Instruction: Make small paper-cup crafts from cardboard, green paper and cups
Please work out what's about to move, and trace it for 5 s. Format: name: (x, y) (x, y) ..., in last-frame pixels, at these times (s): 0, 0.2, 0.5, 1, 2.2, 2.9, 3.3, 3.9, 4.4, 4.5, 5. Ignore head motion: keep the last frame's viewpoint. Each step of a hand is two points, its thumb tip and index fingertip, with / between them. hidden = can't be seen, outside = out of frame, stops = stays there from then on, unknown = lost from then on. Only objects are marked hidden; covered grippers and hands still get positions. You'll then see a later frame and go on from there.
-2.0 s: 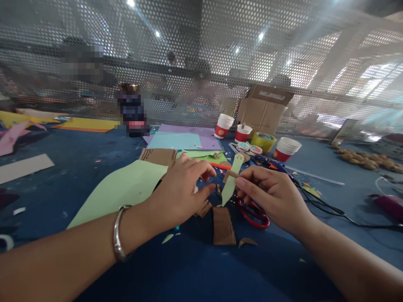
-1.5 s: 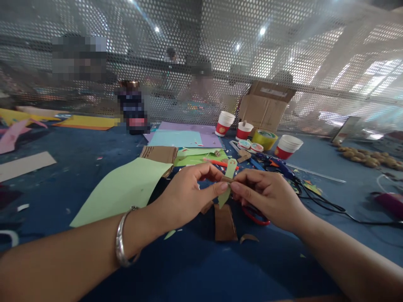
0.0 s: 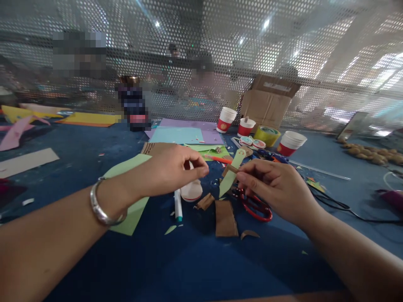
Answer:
green paper strip with cardboard band: (232, 172) (229, 177) (228, 180) (226, 188) (223, 187) (225, 177) (222, 173) (222, 170) (222, 167) stops
cut-off white paper cup bottom: (191, 190) (191, 190) (191, 191) (208, 186) (221, 179) (220, 174) (225, 173) (224, 167) stops
right hand: (238, 175)/(239, 183) (235, 177)/(238, 187) (234, 180)/(235, 190) (233, 187)/(235, 195) (230, 187)/(233, 194) (232, 180)/(233, 179) (231, 183)/(228, 167) (232, 180)/(234, 160) (231, 178)/(232, 159) (231, 178)/(232, 160) (229, 177)/(232, 157)

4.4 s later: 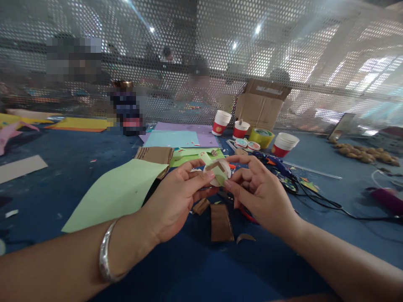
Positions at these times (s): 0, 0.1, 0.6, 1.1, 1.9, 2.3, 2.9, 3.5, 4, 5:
green paper strip with cardboard band: (216, 171) (216, 170) (216, 171) (214, 171) (193, 148) (191, 148) (190, 150) (193, 158) (195, 160) (205, 161)
cut-off white paper cup bottom: (217, 173) (216, 171) (217, 171) (216, 174) (195, 147) (193, 146) (192, 149) (195, 156) (197, 161) (205, 160)
cut-off white paper cup bottom: (195, 178) (195, 178) (195, 178) (195, 178) (195, 178) (193, 179) (210, 186) (223, 176) (218, 176) (221, 178)
left hand: (218, 170)/(214, 161) (217, 169)/(212, 160) (219, 171)/(212, 160) (219, 172)/(212, 162) (191, 146)/(195, 146) (188, 149)/(194, 146) (189, 149)/(192, 150) (197, 156)/(199, 154) (207, 166)/(199, 163) (211, 168)/(204, 164)
right hand: (225, 182)/(226, 163) (225, 182)/(226, 164) (223, 181)/(226, 160) (221, 184)/(223, 163) (217, 183)/(211, 179) (207, 184)/(203, 184) (225, 189)/(223, 191) (232, 189)/(237, 185) (223, 189)/(225, 178) (221, 195)/(218, 167)

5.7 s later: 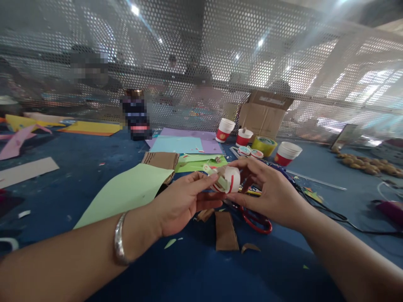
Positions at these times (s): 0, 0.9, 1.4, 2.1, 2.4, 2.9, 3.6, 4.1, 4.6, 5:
green paper strip with cardboard band: (215, 175) (218, 178) (218, 177) (217, 177) (217, 178) (221, 176) (225, 176) stops
left hand: (218, 175)/(224, 176) (236, 191)/(216, 191) (234, 193)/(212, 192) (230, 192)/(212, 194) (231, 187)/(217, 194) (230, 181)/(226, 190) (231, 184)/(223, 198) (232, 187)/(224, 199) stops
right hand: (229, 195)/(227, 169) (234, 198)/(221, 171) (233, 199)/(221, 169) (235, 192)/(217, 165) (231, 195)/(218, 167) (232, 189)/(222, 168) (236, 188)/(224, 163) (238, 189)/(226, 160) (239, 187)/(227, 156) (241, 188)/(226, 156)

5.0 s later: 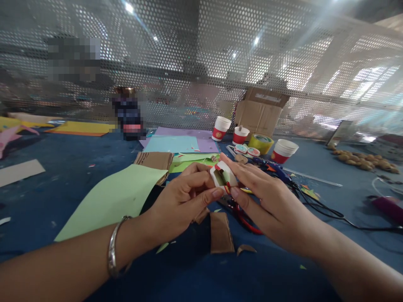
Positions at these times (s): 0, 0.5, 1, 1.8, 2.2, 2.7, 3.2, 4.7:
green paper strip with cardboard band: (220, 176) (216, 175) (200, 168) (215, 185) (216, 188) (214, 187) (216, 182) (214, 172)
cut-off white paper cup bottom: (217, 179) (213, 177) (199, 169) (213, 182) (215, 185) (213, 185) (213, 185) (206, 179)
cut-off white paper cup bottom: (227, 174) (223, 173) (209, 169) (222, 185) (224, 189) (222, 189) (223, 190) (214, 191)
left hand: (224, 189)/(218, 202) (223, 185)/(218, 194) (216, 178)/(206, 172) (227, 200)/(213, 192) (228, 204)/(209, 198) (224, 201)/(210, 198) (225, 200)/(218, 191) (229, 204)/(212, 190)
right hand: (234, 189)/(218, 155) (229, 192)/(216, 161) (222, 189)/(213, 163) (233, 179)/(222, 175) (236, 180)/(226, 181) (232, 181)/(224, 176) (231, 181)/(228, 182) (223, 179)/(219, 179)

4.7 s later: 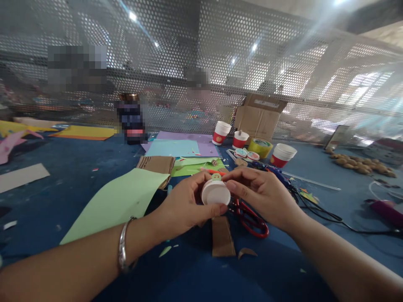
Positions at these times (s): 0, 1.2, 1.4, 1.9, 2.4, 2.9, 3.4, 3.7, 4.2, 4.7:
green paper strip with cardboard band: (216, 177) (215, 175) (213, 173) (207, 177) (203, 176) (207, 167) (207, 166) (204, 165) (210, 180) (210, 182)
cut-off white paper cup bottom: (208, 184) hidden hidden hidden (211, 193) (213, 185) (214, 184) (209, 179) (211, 186) (211, 187)
cut-off white paper cup bottom: (216, 195) (216, 193) (214, 190) (213, 192) (213, 184) (218, 176) (219, 177) (217, 174) (221, 183) (221, 184)
left hand: (231, 207)/(214, 194) (229, 192)/(219, 190) (228, 187)/(219, 187) (223, 186)/(219, 186) (217, 186)/(222, 186) (209, 177)/(221, 173) (217, 180)/(220, 174) (220, 185)/(213, 170) (224, 199)/(217, 176) (225, 199)/(221, 174)
right hand: (225, 184)/(221, 183) (226, 179)/(223, 186) (222, 185)/(219, 187) (222, 182)/(220, 187) (220, 191)/(218, 183) (229, 186)/(225, 188) (230, 187)/(229, 189) (232, 187)/(227, 182) (224, 196)/(220, 173) (225, 198)/(219, 175)

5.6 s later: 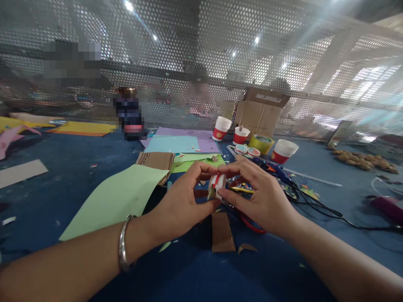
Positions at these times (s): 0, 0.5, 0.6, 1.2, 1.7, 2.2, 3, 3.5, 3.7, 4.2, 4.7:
green paper strip with cardboard band: (212, 192) (211, 194) (212, 191) (213, 197) (202, 201) (227, 179) (226, 185) (226, 183) (226, 182) (210, 176) (196, 171)
cut-off white paper cup bottom: (220, 185) (222, 178) (223, 178) (222, 181) (213, 188) (215, 192) (215, 196) (214, 196) (214, 195) (215, 188) (212, 177)
left hand: (227, 198)/(223, 174) (220, 183)/(219, 170) (214, 174)/(217, 169) (220, 178)/(221, 171) (220, 182)/(214, 158) (223, 187)/(216, 160) (222, 187)/(216, 161) (222, 188)/(216, 161) (224, 188)/(216, 161) (223, 189)/(215, 171) (222, 184)/(209, 165)
right hand: (221, 190)/(219, 173) (222, 190)/(222, 172) (222, 189)/(222, 172) (218, 191)/(221, 174) (223, 186)/(225, 168) (232, 176)/(228, 168) (231, 179)/(224, 177) (225, 185)/(220, 179) (221, 189)/(218, 181) (225, 186)/(221, 178) (229, 178)/(225, 175)

